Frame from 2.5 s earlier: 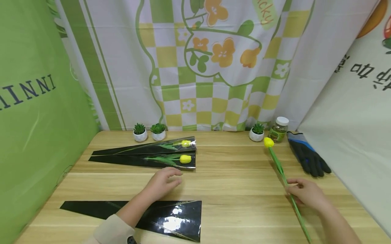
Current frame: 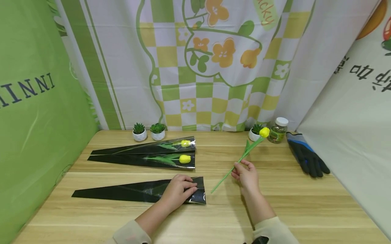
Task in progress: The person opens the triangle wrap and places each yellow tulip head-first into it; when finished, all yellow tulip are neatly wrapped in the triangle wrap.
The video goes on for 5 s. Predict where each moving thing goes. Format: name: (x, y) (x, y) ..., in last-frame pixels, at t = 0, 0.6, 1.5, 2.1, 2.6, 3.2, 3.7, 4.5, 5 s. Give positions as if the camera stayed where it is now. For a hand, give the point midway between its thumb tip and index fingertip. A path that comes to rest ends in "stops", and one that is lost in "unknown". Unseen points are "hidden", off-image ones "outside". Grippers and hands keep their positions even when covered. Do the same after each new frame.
yellow tulip: (241, 159) (242, 159) (231, 166) (219, 171) (217, 174) (215, 179) (214, 180) (214, 179) (218, 182)
right hand: (239, 161) (239, 162) (226, 169) (215, 174) (213, 176) (216, 182) (221, 175) (222, 175) (224, 180)

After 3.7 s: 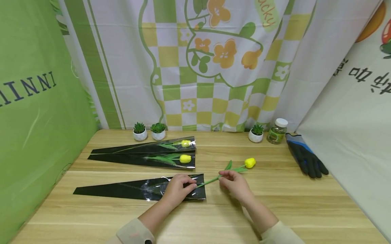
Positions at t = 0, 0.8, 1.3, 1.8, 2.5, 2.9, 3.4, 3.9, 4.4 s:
yellow tulip: (214, 180) (214, 179) (218, 181) (214, 185) (208, 186) (206, 187) (207, 187) (198, 186) (184, 187)
right hand: (221, 175) (222, 175) (224, 180) (216, 185) (211, 182) (233, 173) (245, 181) (237, 180) (223, 180)

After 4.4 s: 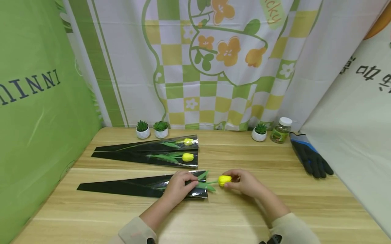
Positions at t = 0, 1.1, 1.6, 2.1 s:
yellow tulip: (187, 186) (167, 186) (162, 186) hidden
right hand: (225, 180) (208, 181) (203, 183) unknown

